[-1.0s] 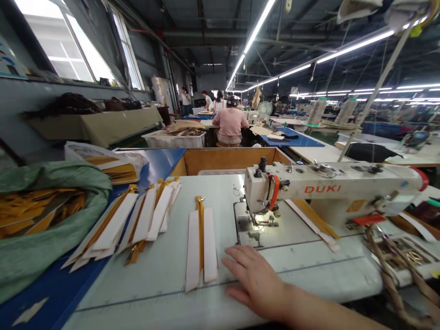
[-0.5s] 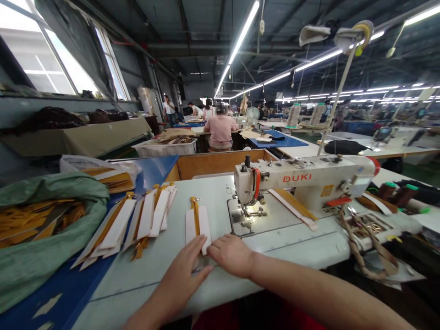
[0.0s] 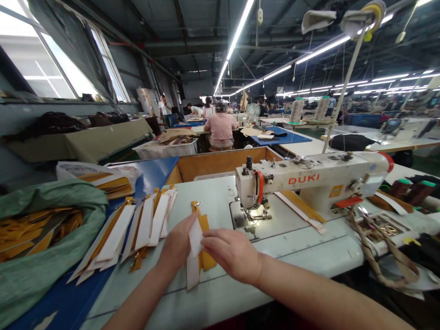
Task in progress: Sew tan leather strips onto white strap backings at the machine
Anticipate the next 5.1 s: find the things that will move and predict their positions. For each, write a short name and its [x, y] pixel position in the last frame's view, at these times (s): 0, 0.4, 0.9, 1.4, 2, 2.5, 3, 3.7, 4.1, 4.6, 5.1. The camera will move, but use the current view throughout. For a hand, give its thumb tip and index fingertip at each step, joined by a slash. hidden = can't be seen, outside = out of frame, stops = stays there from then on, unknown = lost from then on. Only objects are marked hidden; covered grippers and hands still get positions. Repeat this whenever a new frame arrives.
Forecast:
tan zipper panel with white backing: [202, 242] [202, 242] [202, 242] [202, 242] [202, 233] [211, 234] [250, 248] [245, 253] stops
white-backed tan leather strip: [196, 237] [179, 245] [178, 250] [161, 260] [193, 242] [202, 242] [241, 262] [248, 260] stops
left hand: [192, 229]/[199, 214] [184, 223]/[187, 210] [175, 233]/[182, 213] [166, 238]/[168, 220] [188, 235]/[192, 216] [197, 237]/[203, 216] [228, 251]/[237, 230] [236, 247]/[245, 234] [237, 248]/[247, 237] [240, 247]/[248, 236] [239, 246]/[246, 236]
right hand: [207, 248]/[202, 244] [211, 250]/[207, 246] [195, 260]/[191, 278] [210, 302]/[203, 286] [211, 258]/[210, 255] [214, 251]/[214, 252] [259, 276]/[255, 275] [257, 285]/[254, 281] [255, 274]/[252, 271] stops

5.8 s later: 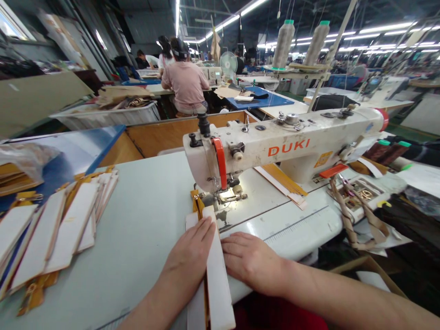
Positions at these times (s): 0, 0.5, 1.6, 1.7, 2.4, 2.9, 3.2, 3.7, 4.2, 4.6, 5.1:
tan zipper panel with white backing: [206, 270] [205, 271] [214, 247] [215, 246] [215, 247] [213, 234] stops
white-backed tan leather strip: [217, 268] [217, 269] [224, 247] [225, 246] [226, 246] [224, 237] stops
left hand: [204, 241]/[215, 226] [204, 238]/[215, 224] [214, 219]/[222, 208] [214, 219]/[221, 207] [220, 237]/[224, 221] [215, 298]/[235, 282] [218, 297]/[236, 281] [219, 300]/[239, 287] [224, 301]/[242, 286] [225, 298]/[243, 282] [222, 286]/[236, 275]
right hand: [221, 266]/[219, 264] [215, 244]/[218, 246] [221, 225]/[226, 229] [222, 225]/[225, 228] [230, 232]/[223, 227] [250, 277]/[242, 275] [251, 278]/[242, 275] [249, 279]/[243, 275] [250, 279]/[244, 274] [249, 278]/[243, 274] [249, 278]/[238, 268]

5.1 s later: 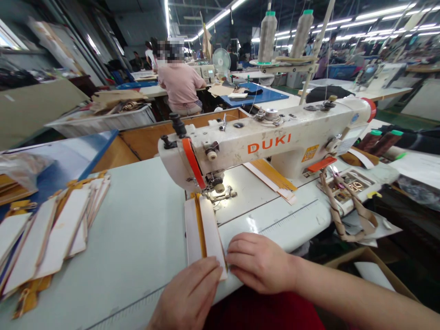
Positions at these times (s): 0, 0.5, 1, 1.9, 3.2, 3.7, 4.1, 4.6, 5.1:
tan zipper panel with white backing: [201, 234] [202, 248] [202, 248] [196, 252] [198, 267] [198, 266] [198, 265] [202, 252] [204, 243]
white-backed tan leather strip: [212, 236] [213, 244] [213, 245] [204, 252] [210, 264] [208, 263] [209, 263] [213, 251] [214, 243]
left hand: [206, 284]/[220, 273] [201, 222]/[212, 208] [201, 223]/[212, 208] [196, 241]/[210, 217] [197, 241]/[211, 223] [196, 242]/[210, 222] [198, 237]/[210, 222] [203, 227]/[213, 213] [205, 219]/[213, 207]
right hand: [234, 275]/[224, 266] [225, 275]/[228, 272] [213, 242]/[215, 241] [206, 272]/[209, 265] [211, 273]/[212, 266] [211, 252]/[210, 249] [207, 244]/[211, 247] [210, 231]/[215, 234] [209, 225]/[214, 227]

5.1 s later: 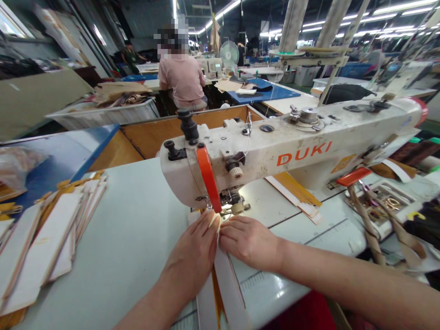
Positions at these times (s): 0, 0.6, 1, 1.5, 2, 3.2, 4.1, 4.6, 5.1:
tan zipper panel with white backing: [214, 269] [216, 271] [212, 255] [211, 254] [213, 257] [212, 259] [211, 258] [207, 236] [202, 215]
white-backed tan leather strip: [225, 270] [229, 271] [225, 261] [224, 258] [225, 259] [226, 258] [223, 257] [219, 237] [215, 217]
left hand: [215, 237]/[224, 221] [215, 241]/[222, 223] outside/[244, 310] outside/[242, 324] outside/[243, 323] outside outside/[246, 329] [224, 299]/[235, 283] [215, 240]/[224, 234]
right hand: [220, 245]/[225, 247] [223, 245]/[225, 243] [239, 274]/[232, 264] [251, 294]/[238, 284] [251, 293]/[238, 284] [255, 316]/[240, 304] [253, 324]/[251, 320] [239, 277]/[243, 278] [224, 231]/[231, 233]

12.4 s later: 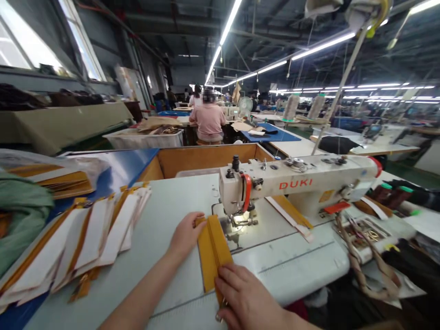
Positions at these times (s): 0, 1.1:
tan zipper panel: [215, 255] [220, 248]
left hand: [206, 219]/[206, 214] [218, 249]/[220, 231]
right hand: [216, 318]/[211, 285] [298, 207]/[297, 211]

